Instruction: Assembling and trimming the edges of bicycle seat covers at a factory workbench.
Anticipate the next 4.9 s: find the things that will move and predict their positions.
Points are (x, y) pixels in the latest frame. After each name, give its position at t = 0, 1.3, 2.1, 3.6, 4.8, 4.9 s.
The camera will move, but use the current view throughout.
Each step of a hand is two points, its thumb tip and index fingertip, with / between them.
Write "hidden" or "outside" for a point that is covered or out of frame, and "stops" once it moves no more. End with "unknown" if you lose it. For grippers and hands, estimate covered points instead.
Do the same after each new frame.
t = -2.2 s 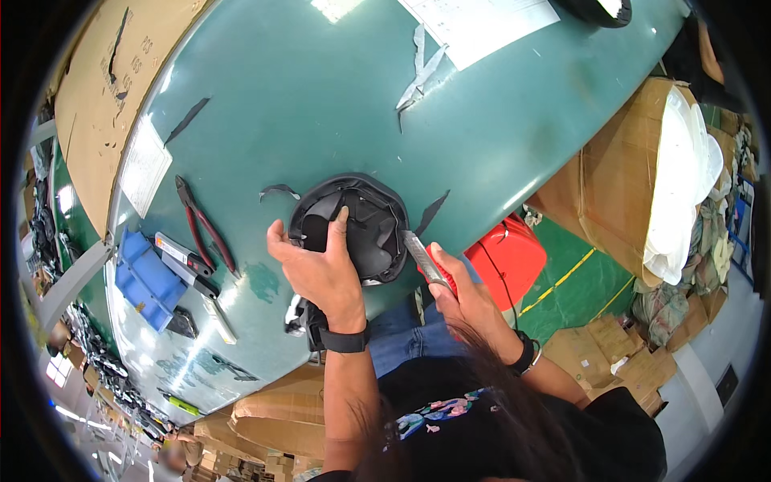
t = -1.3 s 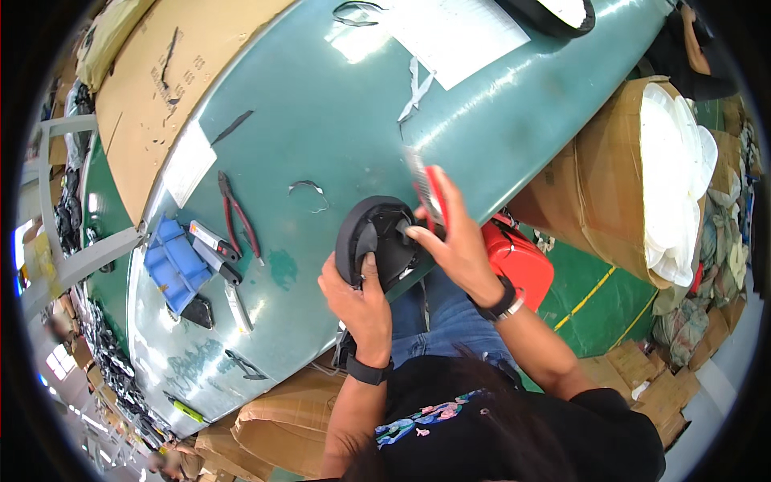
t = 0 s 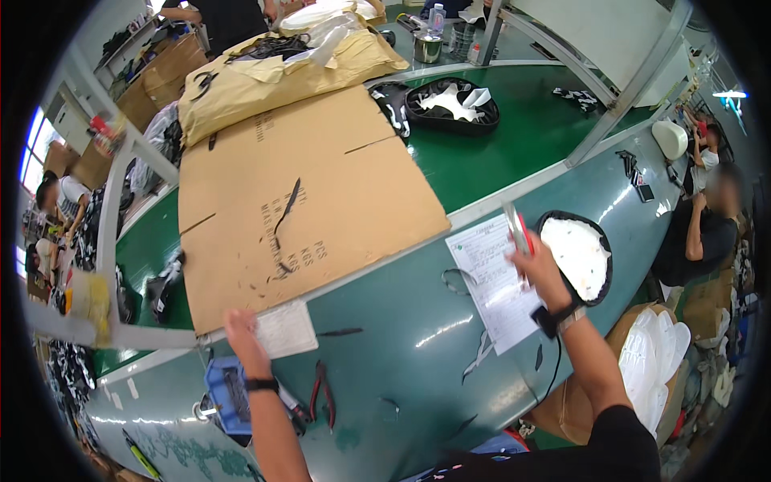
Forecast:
red utility knife: (520, 235) (450, 417) (444, 442) (485, 449) (470, 446) (476, 447)
wide black seat with white base: (452, 106) (408, 462) (404, 448) (405, 478) (383, 447) (383, 448)
black and white fabric offcut: hidden (375, 461) (373, 450) (414, 464) (429, 429) (430, 430)
left hand: (234, 313)/(242, 315) (343, 470)/(337, 465) (416, 434)/(411, 438) (412, 470)/(388, 474) (444, 426)/(435, 429) (444, 429)/(434, 431)
right hand: (508, 256)/(511, 240) (444, 436)/(447, 420) (465, 451)/(447, 437) (485, 463)/(467, 449) (466, 455)/(465, 427) (464, 458)/(466, 431)

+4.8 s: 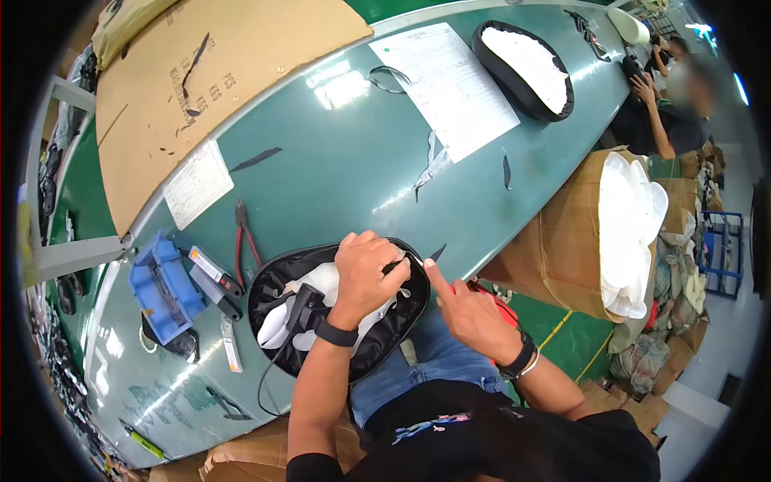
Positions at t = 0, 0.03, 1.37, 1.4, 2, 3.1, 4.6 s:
red utility knife: (448, 289) (455, 291) (406, 340) (410, 336) (385, 199) (480, 265) (480, 216)
wide black seat with white base: (337, 311) (339, 311) (331, 309) (334, 307) (406, 302) (414, 300) (379, 283)
black and white fabric offcut: (388, 268) (388, 269) (328, 257) (340, 252) (400, 327) (422, 310) (441, 266)
left hand: (406, 260)/(395, 267) (407, 264)/(395, 269) (287, 230)/(308, 243) (315, 236)/(328, 244) (320, 306)/(315, 298) (384, 348)/(355, 353) (440, 220)/(428, 226)
right hand: (446, 305)/(434, 261) (445, 310)/(437, 267) (407, 369)/(420, 324) (411, 362)/(426, 319) (389, 234)/(392, 184) (497, 280)/(459, 258) (490, 234)/(467, 204)

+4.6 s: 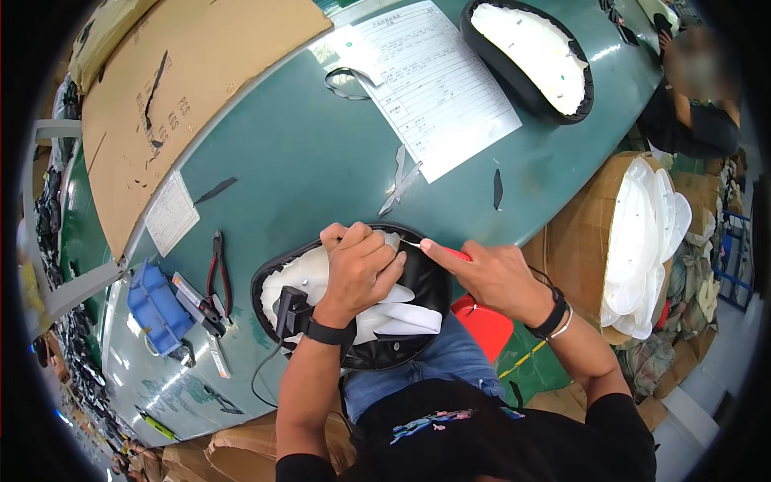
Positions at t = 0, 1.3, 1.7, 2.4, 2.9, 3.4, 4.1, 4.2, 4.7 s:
red utility knife: (451, 253) (434, 271) (376, 263) (417, 317) (422, 318) (448, 351) (280, 287) (249, 330) (295, 264)
wide black seat with white base: (355, 298) (356, 268) (354, 325) (357, 325) (349, 325) (353, 316) (273, 339) (267, 358) hidden
black and white fabric offcut: (398, 311) (347, 292) (349, 318) (321, 319) (267, 309) (190, 352) hidden hidden hidden
left hand: (401, 256)/(386, 265) (308, 245)/(297, 250) (330, 285)/(322, 272) (310, 299)/(280, 291) (232, 283)/(221, 275) (137, 379)/(138, 375) (289, 412)/(272, 396) (287, 429)/(283, 416) (292, 443)/(293, 448)
right hand: (462, 271)/(432, 242) (459, 306)/(441, 266) (417, 282)/(368, 262) (433, 347)/(417, 304) (433, 344)/(411, 303) (430, 369)/(458, 334) (285, 327)/(275, 273) (261, 359)/(245, 313) (297, 292)/(291, 247)

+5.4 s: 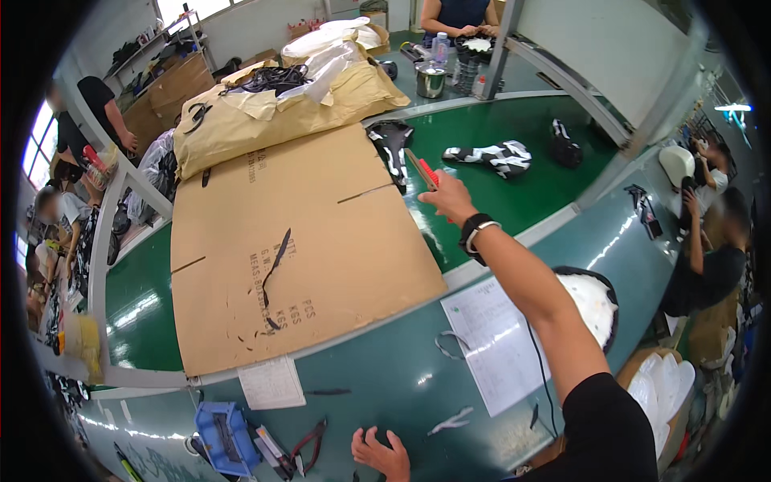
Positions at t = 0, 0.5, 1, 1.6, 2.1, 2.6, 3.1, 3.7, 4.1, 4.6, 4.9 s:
red utility knife: (426, 174) (416, 197) (469, 465) (443, 458) (449, 454) (461, 463) (408, 459) (435, 450) (446, 464) outside outside
narrow black and white bicycle saddle: (390, 146) (393, 174) (418, 423) outside outside outside outside outside outside stops
left hand: (389, 435)/(372, 432) (391, 437)/(374, 434) (405, 437)/(390, 427) (423, 475)/(393, 458) (424, 475)/(395, 459) (424, 475)/(395, 460) (422, 473)/(396, 460) (423, 469)/(421, 462) (416, 471)/(419, 468) (415, 481)/(414, 477) (370, 474)/(370, 465)
right hand: (419, 197)/(433, 187) (414, 216)/(419, 214) outside/(466, 470) (463, 464)/(438, 453) (463, 453)/(427, 459) (473, 469)/(443, 462) (423, 466)/(406, 450) (437, 465)/(434, 444) (460, 472)/(446, 459) outside outside

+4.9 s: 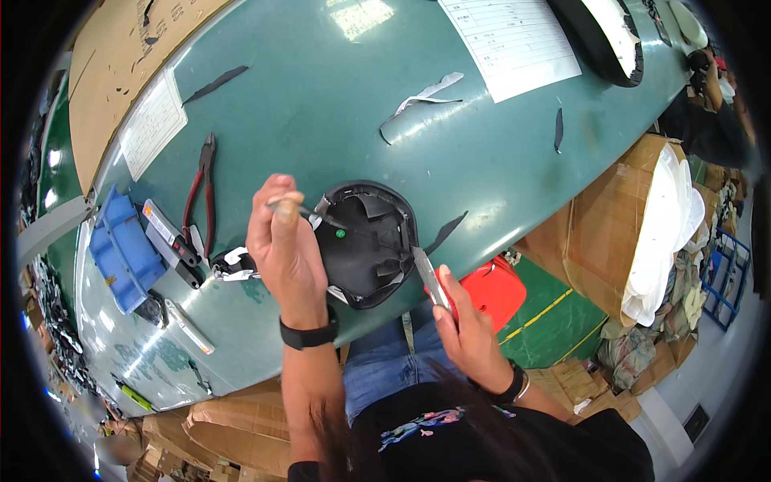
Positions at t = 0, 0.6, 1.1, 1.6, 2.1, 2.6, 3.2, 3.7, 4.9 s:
red utility knife: (431, 282) (429, 273) (457, 242) (519, 113) outside outside (468, 251) (465, 223) (460, 263)
narrow black and white bicycle saddle: (355, 246) (350, 262) (374, 281) (355, 276) (55, 151) stops
narrow black and white bicycle saddle: hidden hidden hidden hidden hidden outside (365, 192) (377, 245) (366, 246)
thin black and white trim strip: hidden (361, 184) (371, 214) (502, 114) (505, 95) stops
left hand: (280, 215)/(281, 197) (346, 266)/(327, 245) (375, 297)/(347, 291) (319, 262)/(315, 241) (87, 154)/(91, 159) (206, 141)/(215, 143) (312, 179)/(310, 171) (420, 254)/(379, 196) (419, 254)/(382, 201)
right hand: (441, 309)/(450, 264) (437, 298)/(438, 253) (449, 277)/(472, 222) (523, 140)/(537, 99) outside outside (487, 248)/(469, 233) (481, 240)/(451, 216) (465, 289)/(459, 253)

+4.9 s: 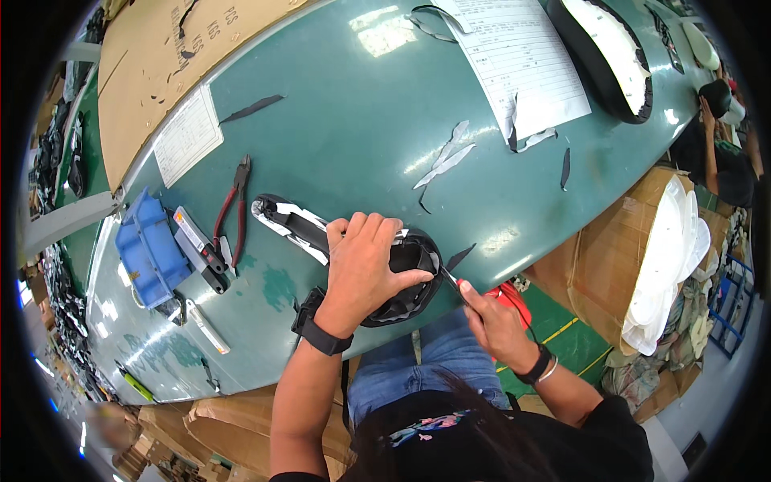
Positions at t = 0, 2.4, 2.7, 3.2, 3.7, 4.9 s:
red utility knife: (464, 287) (443, 286) (443, 330) (498, 215) (552, 103) (464, 139)
narrow black and white bicycle saddle: (379, 270) (402, 271) (405, 298) (395, 320) (178, 103) hidden
narrow black and white bicycle saddle: outside outside outside outside outside (400, 122)
left hand: (426, 277)/(395, 227) (369, 261)/(355, 234) (375, 292)/(352, 278) (387, 304)/(361, 291) (175, 121)/(193, 113) (310, 197)/(323, 183)
right hand: (468, 311)/(463, 278) (450, 313)/(453, 273) (447, 348)/(452, 309) (481, 234)/(510, 195) (554, 126)/(559, 100) (477, 167)/(443, 134)

